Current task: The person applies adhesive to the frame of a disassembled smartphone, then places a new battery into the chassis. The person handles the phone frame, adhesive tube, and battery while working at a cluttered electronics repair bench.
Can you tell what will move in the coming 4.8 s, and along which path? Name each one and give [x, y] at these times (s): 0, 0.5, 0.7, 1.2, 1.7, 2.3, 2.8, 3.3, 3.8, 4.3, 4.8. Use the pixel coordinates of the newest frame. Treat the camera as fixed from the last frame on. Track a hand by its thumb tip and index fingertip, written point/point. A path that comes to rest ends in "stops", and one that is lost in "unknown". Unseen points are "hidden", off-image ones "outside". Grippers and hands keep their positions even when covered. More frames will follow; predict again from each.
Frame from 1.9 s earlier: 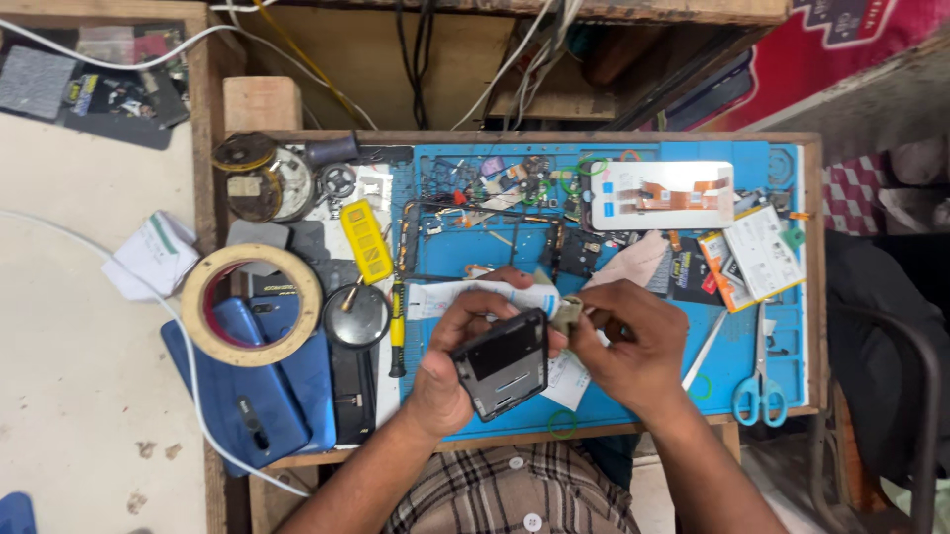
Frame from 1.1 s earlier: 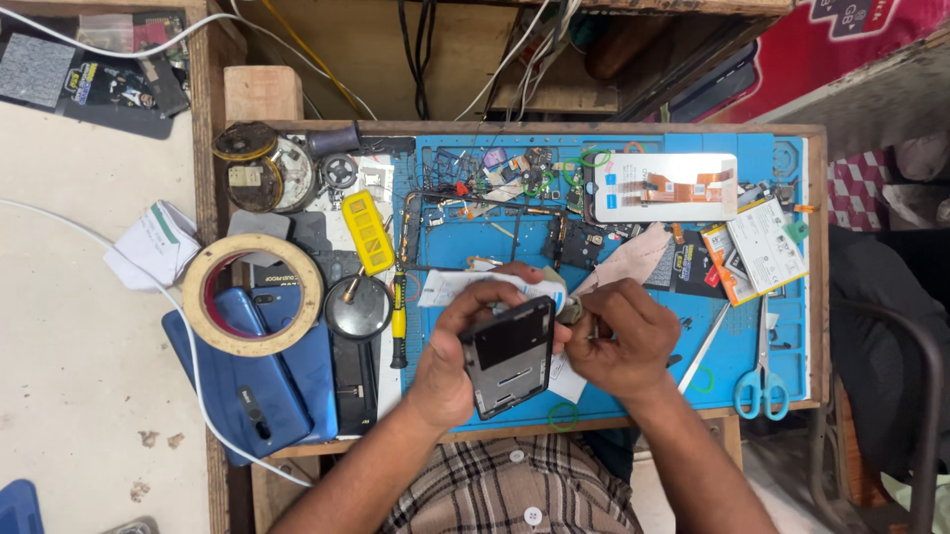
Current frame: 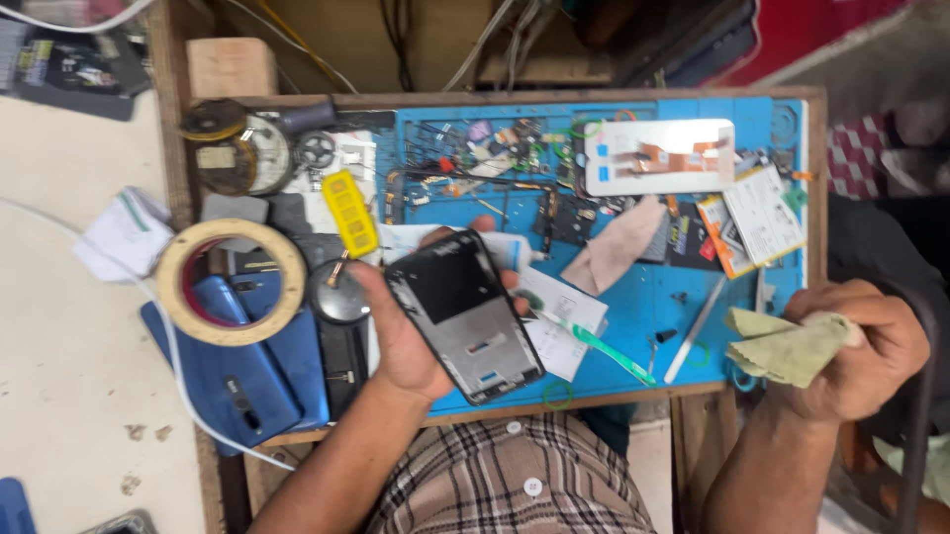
black phone frame: [465, 316] [442, 300] [445, 307] [480, 320] [478, 321] [479, 322] [482, 326] [480, 327] [490, 323] stops
T-7000 adhesive tube: [482, 248] [453, 234] [456, 240] [501, 251] [496, 250] [496, 251] [498, 255] [496, 256] [473, 255] [490, 252] [491, 252]
green cloth: [784, 346] [707, 302] [717, 300] stops
small black tube cap: [663, 337] [663, 337] [667, 345] [622, 280] [587, 266] [583, 267] [586, 269] [570, 271] [579, 262] stops
left hand: [349, 270]/[453, 233] [316, 260]/[440, 221] [320, 260]/[442, 217] [366, 259]/[505, 229] [361, 258]/[501, 228] [364, 258]/[502, 228] [369, 265]/[489, 236] [368, 264]/[496, 233] [383, 297]/[477, 254] [371, 265]/[469, 232] [372, 273]/[471, 237]
right hand: [813, 306]/[801, 306] [707, 322]/[714, 310] [671, 363]/[667, 339] [617, 290]/[626, 270] [580, 277]/[589, 265] [575, 277]/[587, 267] [581, 279]/[590, 268] [569, 278]/[580, 271] [577, 270]/[591, 261] [575, 276]/[586, 266] [576, 274]/[585, 266]

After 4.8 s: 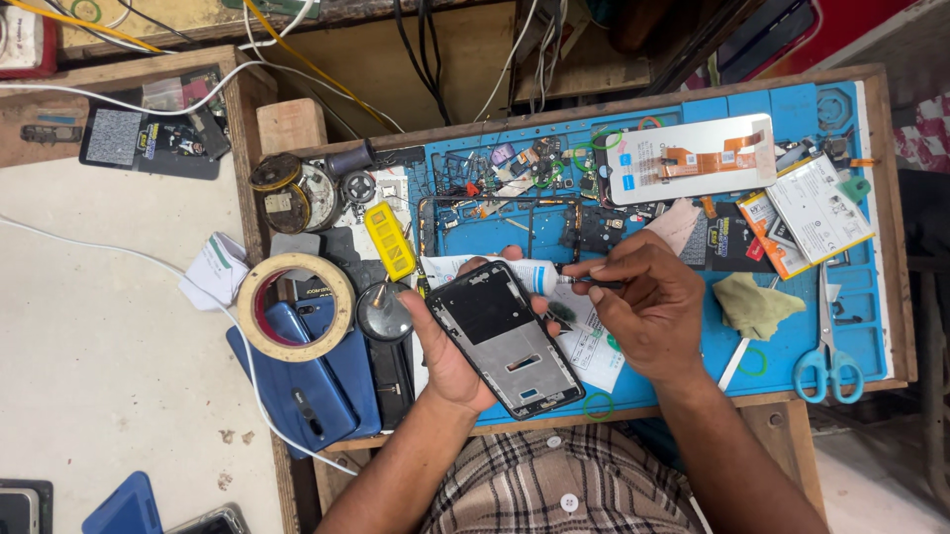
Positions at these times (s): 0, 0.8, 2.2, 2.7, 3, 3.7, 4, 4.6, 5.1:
black phone frame: [505, 338] [509, 353] [504, 333] [496, 333] [494, 337] [499, 333] [506, 336] [515, 347] [513, 372]
T-7000 adhesive tube: [505, 273] [480, 276] [488, 165] stops
green cloth: [756, 306] [756, 306] [756, 306] [756, 306] [756, 306] [749, 300] [677, 280] [639, 271] [316, 242]
small black tube cap: [589, 279] [591, 296] [563, 148] stops
green toothbrush: [591, 329] [591, 329] [591, 329] [677, 353] [912, 257] [851, 303] stops
pink cloth: [672, 227] [672, 227] [672, 227] [672, 227] [672, 227] [672, 227] [650, 256] [580, 233] [268, 271]
left hand: [396, 298]/[486, 259] [415, 301]/[510, 272] [426, 264]/[516, 257] [417, 268]/[505, 260] [420, 271]/[498, 264] [423, 265]/[507, 259] [434, 265]/[520, 260] [466, 269]/[544, 275] [473, 274]/[537, 283]
right hand: [594, 289]/[600, 281] [582, 309]/[592, 303] [602, 211]/[611, 181] [693, 379]/[706, 369] [891, 305]/[918, 299] [759, 313]/[761, 287] [692, 294]/[667, 237] [626, 284]/[612, 245] [394, 312]/[336, 287]

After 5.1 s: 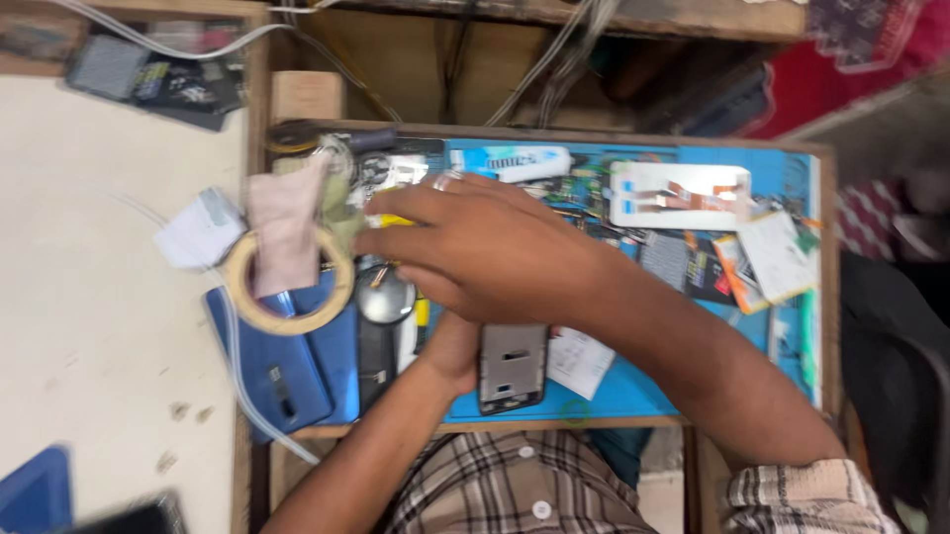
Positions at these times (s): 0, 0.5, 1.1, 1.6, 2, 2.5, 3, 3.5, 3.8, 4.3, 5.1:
black phone frame: [514, 363] [518, 333] [520, 340] [518, 339] [517, 333] [512, 327] [485, 328] [481, 344] [491, 343] [495, 344] [472, 330]
replacement display panel with orange flex cable: [680, 196] [680, 196] [688, 200] [690, 202] [700, 207] [630, 293] [551, 320] [535, 343] [544, 346] [548, 356] [532, 347]
small blue sticker tabs: [628, 196] [628, 196] [628, 196] [639, 201] [651, 201] [602, 256] [519, 277] [507, 277] [522, 285] [526, 291] [625, 284]
left hand: [489, 263]/[546, 281] [471, 243]/[557, 275] [469, 250]/[543, 265] [470, 248]/[547, 265] [461, 255]/[550, 260] [509, 303]/[531, 253] [501, 334]/[536, 254] [481, 329]/[541, 263] [497, 337]/[542, 265] [512, 339]/[545, 282] [486, 342]/[539, 269]
right hand: [422, 281]/[373, 245] [734, 248]/[748, 169] [707, 248]/[706, 164] [711, 250]/[706, 163] [728, 257]/[724, 174] [616, 361]/[643, 276] [539, 384]/[574, 295] [578, 348]/[596, 268] [569, 287]/[562, 240] [547, 298]/[546, 255] [678, 258]/[698, 238]

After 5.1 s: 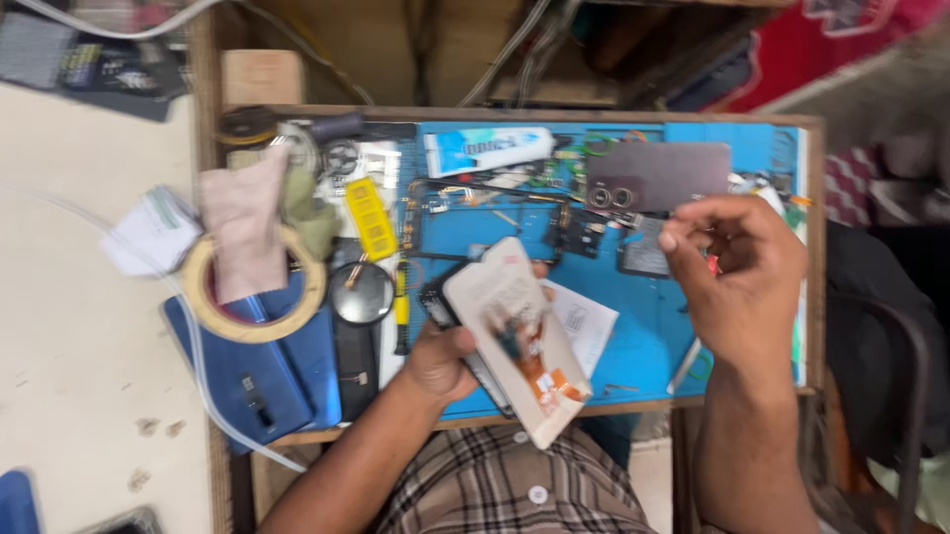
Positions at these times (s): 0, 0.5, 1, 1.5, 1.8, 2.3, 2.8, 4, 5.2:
black phone frame: [453, 326] [440, 310] [459, 332] [471, 345] [463, 334] [465, 334] [472, 340] [453, 327] [529, 300]
replacement display panel with orange flex cable: [517, 341] [510, 328] [509, 321] [509, 315] [493, 300] [495, 297] [508, 307] [536, 378] [710, 250]
small blue sticker tabs: [609, 266] [653, 258] [665, 252] stops
left hand: [468, 342]/[520, 256] [460, 328]/[514, 253] [457, 313]/[499, 237] [451, 301]/[504, 234] [422, 284]/[470, 217] [423, 281]/[469, 217] [451, 309]/[488, 223] [466, 375]/[535, 268] [445, 218]/[557, 210]
right hand: [664, 239]/[684, 217] [660, 246]/[680, 234] [625, 328]/[630, 300] [580, 357]/[592, 327] [609, 340]/[604, 334] [606, 319]/[606, 304] [607, 336]/[591, 307] [602, 363]/[513, 374] [725, 345]/[702, 259]

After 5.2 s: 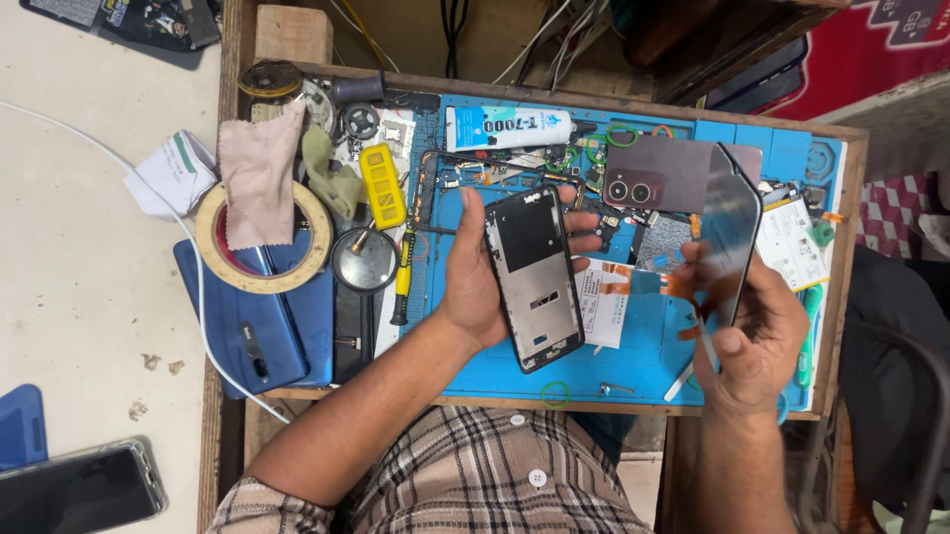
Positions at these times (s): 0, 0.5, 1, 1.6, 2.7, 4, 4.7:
black phone frame: [534, 277] [544, 257] [539, 250] [544, 255] [575, 269] [573, 271] [565, 258]
replacement display panel with orange flex cable: [727, 245] [674, 262] [634, 267] [636, 260] [638, 252] [614, 280] [595, 271]
left hand: [459, 184]/[574, 188] [453, 183]/[562, 161] [451, 203]/[549, 162] [473, 217]/[561, 170] [545, 266]/[582, 189] [558, 282]/[588, 191] [543, 296]/[593, 186]
right hand: [730, 343]/[718, 255] [661, 351]/[686, 266] [627, 347]/[655, 275] [620, 328]/[657, 260] [636, 327]/[651, 255] [585, 350]/[627, 270] [572, 348]/[619, 273]

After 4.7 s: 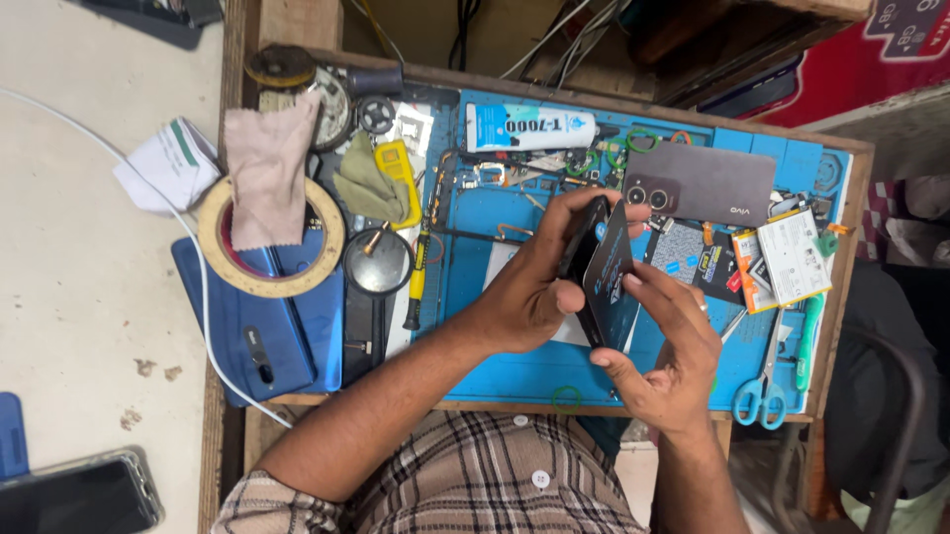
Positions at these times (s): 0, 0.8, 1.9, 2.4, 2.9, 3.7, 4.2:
black phone frame: [583, 267] [577, 262] [590, 287] [600, 291] [590, 286] [568, 264] [559, 251]
replacement display panel with orange flex cable: [610, 279] [604, 283] [602, 286] [607, 289] [596, 284] [571, 260] [562, 247]
left hand: [565, 308]/[609, 193] [555, 320]/[613, 192] [552, 334]/[616, 200] [571, 352]/[621, 201] [568, 333]/[614, 199] [537, 234]/[577, 164] [483, 181]/[554, 148]
right hand: [583, 354]/[631, 280] [583, 353]/[627, 280] [581, 358]/[621, 283] [583, 360]/[620, 285] [574, 361]/[616, 283] [554, 355]/[595, 269] [593, 336]/[601, 284]

